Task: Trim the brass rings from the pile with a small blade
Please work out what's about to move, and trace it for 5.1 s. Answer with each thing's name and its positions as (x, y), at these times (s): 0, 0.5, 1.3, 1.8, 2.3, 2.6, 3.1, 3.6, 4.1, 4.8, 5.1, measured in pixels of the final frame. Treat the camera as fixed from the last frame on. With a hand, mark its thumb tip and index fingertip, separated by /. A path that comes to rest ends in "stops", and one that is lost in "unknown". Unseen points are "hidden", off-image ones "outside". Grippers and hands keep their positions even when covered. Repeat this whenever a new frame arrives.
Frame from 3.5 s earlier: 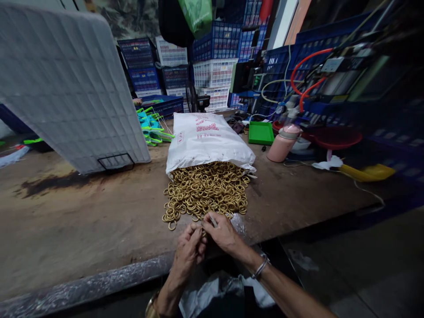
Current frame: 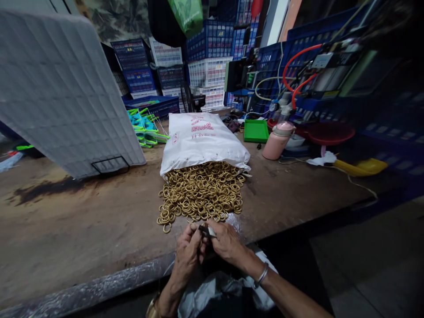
small blade with white handle: (209, 231) (207, 229) (206, 214) (198, 202) (202, 217) (211, 216) (212, 218) (214, 225) (208, 230) (234, 214) (227, 223)
handful of brass rings: hidden hidden (196, 250) (187, 245) hidden hidden hidden hidden hidden (202, 248) (202, 244)
brass ring: hidden hidden hidden hidden (196, 221) (201, 223) (204, 226) (207, 224) (201, 227) hidden hidden
left hand: (201, 228)/(201, 232) (203, 226)/(201, 233) (197, 231)/(198, 240) (189, 227)/(192, 228) (193, 216)/(195, 220) (199, 222)/(202, 229) (203, 225)/(204, 234) (204, 222)/(206, 230) (206, 228)/(204, 238) (206, 231)/(207, 232) (209, 229)/(207, 228)
right hand: (214, 234)/(208, 234) (218, 237)/(208, 232) (213, 220)/(207, 216) (204, 205)/(202, 202) (210, 219)/(202, 214) (203, 214)/(206, 224) (204, 217)/(209, 226) (214, 227)/(211, 230) (221, 231)/(213, 226) (239, 218)/(236, 215) (230, 227)/(224, 223)

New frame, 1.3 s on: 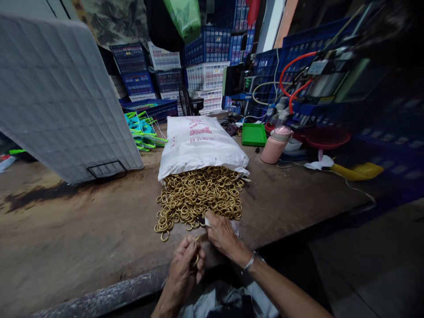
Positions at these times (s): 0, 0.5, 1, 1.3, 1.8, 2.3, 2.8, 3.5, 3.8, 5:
small blade with white handle: (205, 221) (197, 208) (201, 224) (210, 223) (211, 226) (213, 233) (207, 237) (233, 220) (226, 231) (223, 227)
handful of brass rings: (195, 261) (186, 255) hidden hidden hidden hidden hidden (201, 258) (201, 254) (203, 259)
brass ring: hidden hidden (195, 229) (200, 232) (203, 235) (206, 232) (199, 236) hidden hidden hidden
left hand: (196, 241)/(197, 250) (188, 236)/(191, 236) (191, 225)/(194, 228) (198, 231)/(201, 237) (202, 234)/(203, 243) (203, 231)/(205, 238) (205, 237)/(203, 247) (206, 240)/(206, 241) (208, 238)/(206, 236) (209, 237)/(210, 243)
right hand: (212, 227)/(206, 223) (203, 211)/(201, 209) (209, 226)/(200, 221) (202, 221)/(205, 231) (203, 225)/(209, 234) (214, 235)/(210, 238) (221, 239)/(212, 233) (238, 224)/(235, 222) (230, 235)/(224, 230) (216, 230)/(215, 236)

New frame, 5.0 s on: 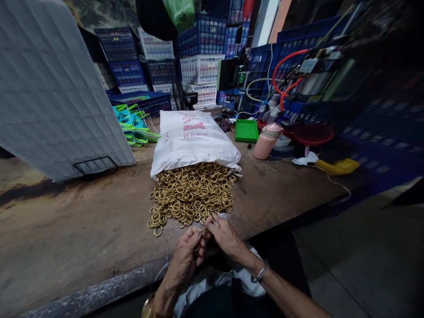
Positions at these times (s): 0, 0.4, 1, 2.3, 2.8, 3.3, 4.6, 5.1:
small blade with white handle: (215, 221) (210, 231) (218, 220) (221, 225) (217, 230) hidden (211, 222) (211, 218)
brass ring: (203, 231) (202, 229) (216, 256) hidden hidden hidden hidden hidden
brass ring: hidden hidden hidden (212, 229) (206, 244) (204, 245) (203, 246) hidden
left hand: (201, 231)/(202, 236) (199, 229)/(198, 237) (214, 256)/(213, 266) (217, 275)/(216, 279) unknown
right hand: (208, 223)/(208, 229) (211, 237)/(206, 236) (220, 224)/(215, 223) (217, 226)/(213, 224) (208, 237)/(208, 238) unknown

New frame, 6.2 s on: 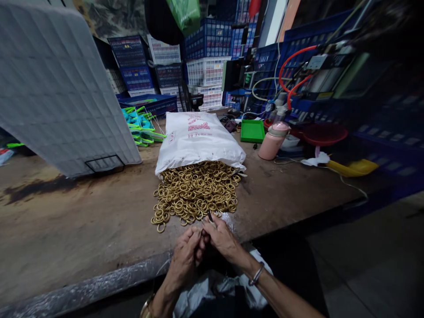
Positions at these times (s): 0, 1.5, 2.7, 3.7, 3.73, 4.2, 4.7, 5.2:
small blade with white handle: (213, 222) (206, 218) (207, 226) (201, 235) (201, 232) (213, 207) (218, 206) (214, 212)
left hand: (200, 230)/(204, 242) (191, 235)/(191, 238) (195, 232)/(197, 247) (194, 235)/(194, 246) (194, 235)/(195, 248) (193, 233)/(195, 243) (192, 232)/(192, 234) (199, 228)/(200, 220)
right hand: (204, 221)/(205, 228) (210, 222)/(208, 220) (199, 225)/(201, 236) (212, 241)/(202, 233) (213, 239)/(204, 231) (217, 211)/(215, 204) (218, 208)/(215, 206) (206, 220)/(206, 221)

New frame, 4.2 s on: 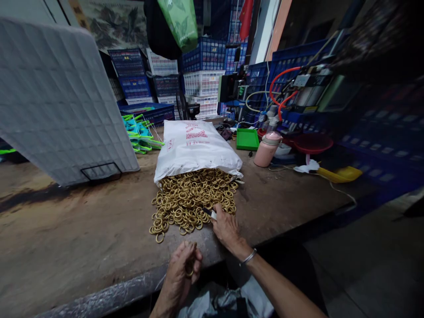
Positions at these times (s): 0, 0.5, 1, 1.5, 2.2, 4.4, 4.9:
small blade with white handle: (213, 215) (217, 214) (214, 220) (213, 225) (211, 227) (205, 223) (207, 222)
left hand: (194, 243)/(196, 253) (193, 242)/(193, 243) (200, 237)/(201, 228) (202, 232)/(203, 236) (198, 226)/(199, 237) (193, 225)/(194, 225) (198, 230)/(199, 235)
right hand: (217, 219)/(215, 212) (218, 216)/(215, 214) (206, 229)/(206, 230) (203, 226)/(206, 234) (205, 225)/(207, 234) (198, 223)/(203, 233) (198, 222)/(203, 233)

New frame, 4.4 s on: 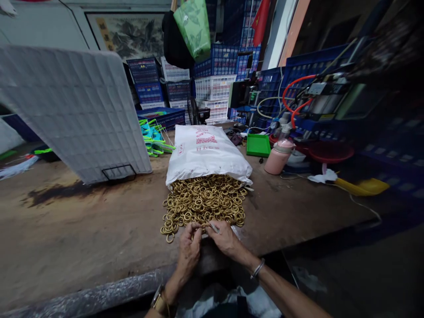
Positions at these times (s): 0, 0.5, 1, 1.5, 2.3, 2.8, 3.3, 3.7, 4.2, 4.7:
small blade with white handle: (213, 227) (215, 226) (215, 228) (210, 236) (215, 230) (211, 230) (211, 230) (209, 230) (211, 236) (212, 234)
brass ring: hidden hidden hidden hidden hidden (199, 234) (200, 238) (201, 241) (198, 240) (198, 244)
left hand: (202, 228)/(203, 229) (207, 234)/(207, 239) (203, 233)/(204, 240) (202, 233)/(202, 239) (202, 235)/(203, 243) (195, 232)/(198, 238) (197, 233)/(196, 237) (201, 233)/(200, 240) (201, 237)/(199, 239) (201, 244)/(200, 242)
right hand: (206, 227)/(211, 237) (207, 226)/(211, 237) (207, 227)/(210, 239) (215, 242)/(210, 243) (209, 231)/(210, 240) (203, 231)/(205, 237) (204, 231)/(207, 237) (204, 230)/(207, 238) (201, 236)/(199, 238) (204, 234)/(200, 240)

